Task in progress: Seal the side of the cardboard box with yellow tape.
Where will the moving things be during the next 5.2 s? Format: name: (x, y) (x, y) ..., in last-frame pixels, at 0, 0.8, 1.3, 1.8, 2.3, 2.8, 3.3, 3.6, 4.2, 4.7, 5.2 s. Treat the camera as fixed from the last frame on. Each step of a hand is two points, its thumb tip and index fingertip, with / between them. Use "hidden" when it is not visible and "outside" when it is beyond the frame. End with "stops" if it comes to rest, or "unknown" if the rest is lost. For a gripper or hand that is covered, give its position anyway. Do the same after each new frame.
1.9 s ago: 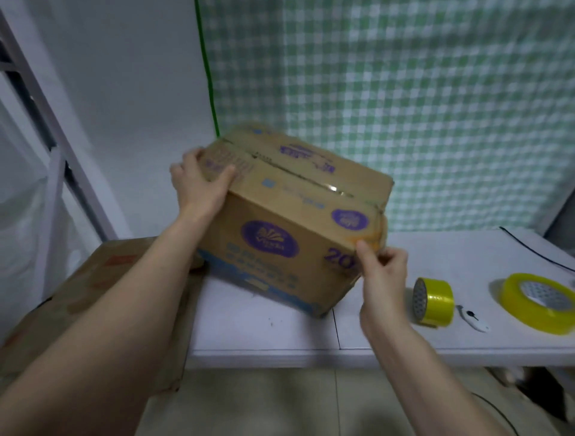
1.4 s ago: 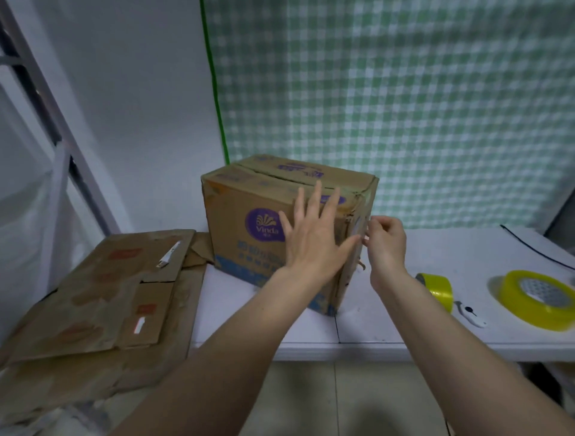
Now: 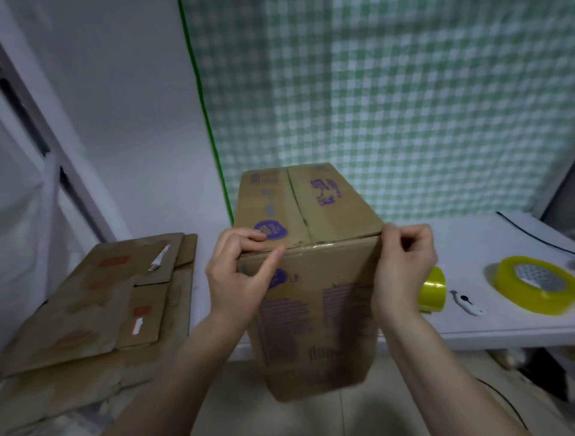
small yellow tape roll: (432, 289) (432, 289) (427, 288) (468, 300) (485, 245) (518, 214) (376, 210) (347, 220) (363, 228) (361, 230) (352, 231)
left hand: (279, 243)/(263, 249) (343, 283)/(370, 238) (409, 356)/(423, 326) (430, 333)/(399, 297) (448, 260)/(456, 261) (443, 228)/(452, 230) (294, 270)/(284, 262) (260, 274)/(261, 254) (217, 254)/(222, 269) (232, 250)/(231, 269) (216, 275)/(203, 238)
right hand: (391, 224)/(396, 234) (460, 271)/(456, 281) (423, 297)/(427, 298) (498, 295)/(459, 284) (515, 254)/(488, 235) (506, 219)/(489, 207) (385, 221)/(386, 197) (355, 228)/(346, 207) (397, 237)/(386, 182) (399, 237)/(388, 196) (393, 233)/(373, 190)

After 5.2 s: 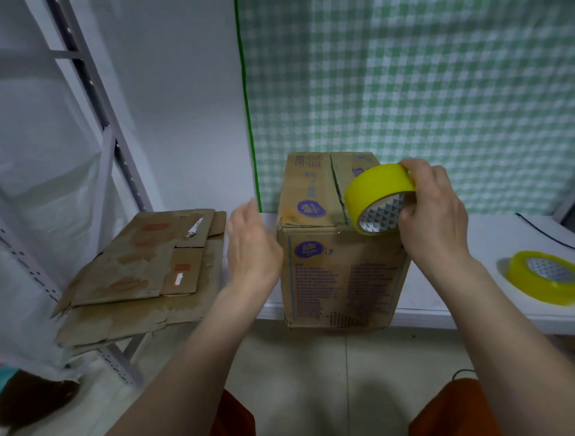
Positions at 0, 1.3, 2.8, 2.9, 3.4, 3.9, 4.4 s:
large cardboard box with purple logos: (338, 241) (341, 235) (331, 235) stops
small yellow tape roll: (380, 199) (464, 215) (476, 249) (480, 245) (482, 231) (494, 220) (501, 210)
small white box cutter: (478, 287) (478, 287) (478, 287) (478, 287) (478, 287) (474, 284) (459, 266)
left hand: (261, 227)/(252, 197) (368, 264)/(351, 197) (448, 234)/(418, 209) (472, 213)/(444, 193) (474, 228)/(467, 226) (473, 219)/(473, 216) (478, 212)/(478, 205)
right hand: (416, 199)/(402, 162) (502, 216)/(490, 171) (503, 251)/(493, 227) (508, 251)/(500, 224) (500, 263)/(498, 237) (466, 286)/(473, 284) (449, 261)/(445, 255)

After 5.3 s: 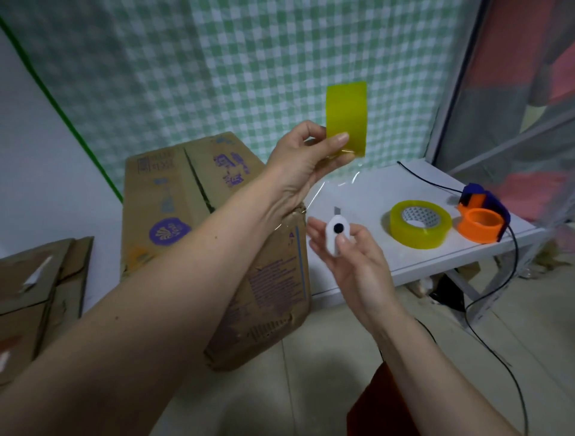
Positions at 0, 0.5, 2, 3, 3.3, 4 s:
large cardboard box with purple logos: (216, 243) (216, 243) (164, 268) (143, 271) (135, 274) (115, 279)
small yellow tape roll: (347, 120) (417, 168) (310, 250) stops
small white box cutter: (338, 233) (392, 261) (372, 261) stops
left hand: (345, 143)/(327, 143) (405, 199)/(388, 192) (224, 268)/(193, 222) (156, 256)/(165, 219) (140, 260)/(125, 236) (66, 292)/(85, 242)
right hand: (330, 232)/(336, 234) (389, 263)/(380, 255) (235, 207)/(228, 199) (170, 234)/(202, 217) (193, 245)/(199, 213) (71, 295)/(84, 228)

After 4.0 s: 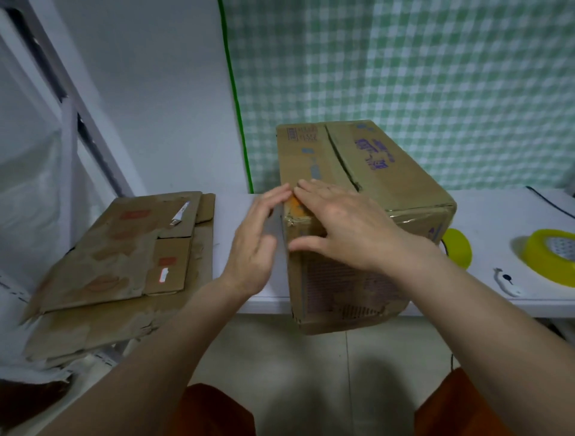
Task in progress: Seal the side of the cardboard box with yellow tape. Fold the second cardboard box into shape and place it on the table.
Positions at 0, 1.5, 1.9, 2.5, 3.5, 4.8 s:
large cardboard box with purple logos: (359, 225) (322, 228) (293, 222) (237, 210) (116, 138) outside
left hand: (275, 229)/(290, 192) (324, 206)/(293, 164) (266, 210)/(249, 157) (268, 282)/(279, 200) outside outside
right hand: (286, 232)/(292, 180) (413, 240)/(405, 239) (363, 258)/(348, 270) (320, 266)/(318, 269) (300, 190)/(290, 174) (118, 432)/(102, 421)

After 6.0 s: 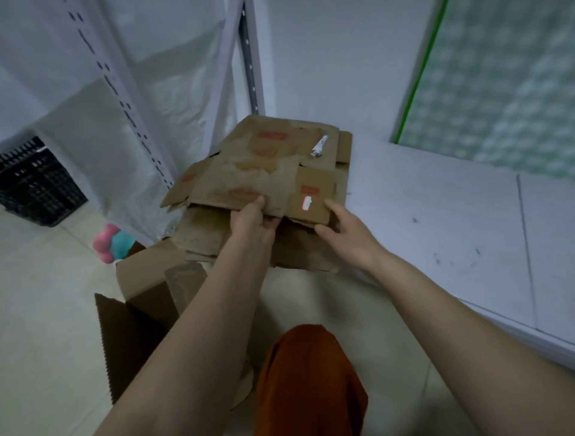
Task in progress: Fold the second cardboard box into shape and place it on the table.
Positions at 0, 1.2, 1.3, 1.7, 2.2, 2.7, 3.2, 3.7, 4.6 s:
small worn cardboard box with red marks: (261, 169) (503, 291) (500, 289) (488, 287) outside outside outside outside outside
left hand: (265, 198)/(254, 196) outside outside (564, 307)/(539, 312) (557, 160)/(566, 188) outside outside outside (533, 192)/outside
right hand: (315, 223)/(320, 198) outside outside/(564, 302) outside/(571, 293) outside outside outside outside outside

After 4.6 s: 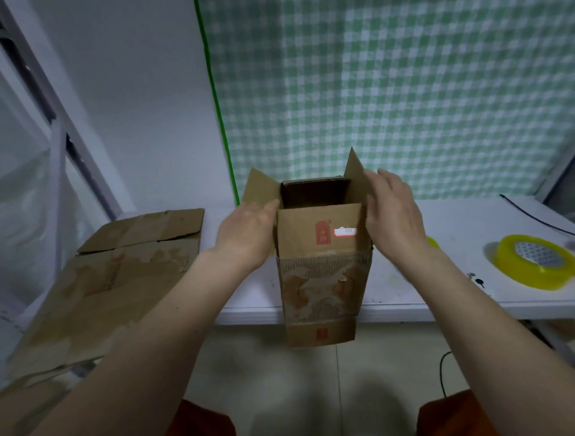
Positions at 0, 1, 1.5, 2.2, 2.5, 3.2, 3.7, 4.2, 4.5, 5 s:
small yellow tape roll: (433, 244) (433, 244) (433, 244) (433, 244) (433, 244) (433, 244) (433, 244) (433, 244) (425, 251) (472, 261)
small worn cardboard box with red marks: (320, 256) (323, 255) (325, 252) (329, 251) (328, 253) (321, 261) (301, 250) (313, 241) (314, 244) (316, 244)
left hand: (260, 225)/(273, 193) (301, 226)/(276, 202) (283, 226)/(256, 186) (330, 257)/(311, 209) (330, 257)/(308, 207) (320, 300)/(309, 230) (347, 255)/(320, 206) (374, 240)/(339, 201) (379, 238)/(338, 203) (377, 237)/(340, 204)
right hand: (374, 199)/(367, 174) (325, 240)/(349, 212) (310, 228)/(328, 192) (349, 192)/(368, 161) (369, 184)/(353, 197) (338, 217)/(344, 201) (343, 203)/(354, 192) (388, 199)/(397, 193) (404, 261)/(430, 268) (450, 271)/(451, 275)

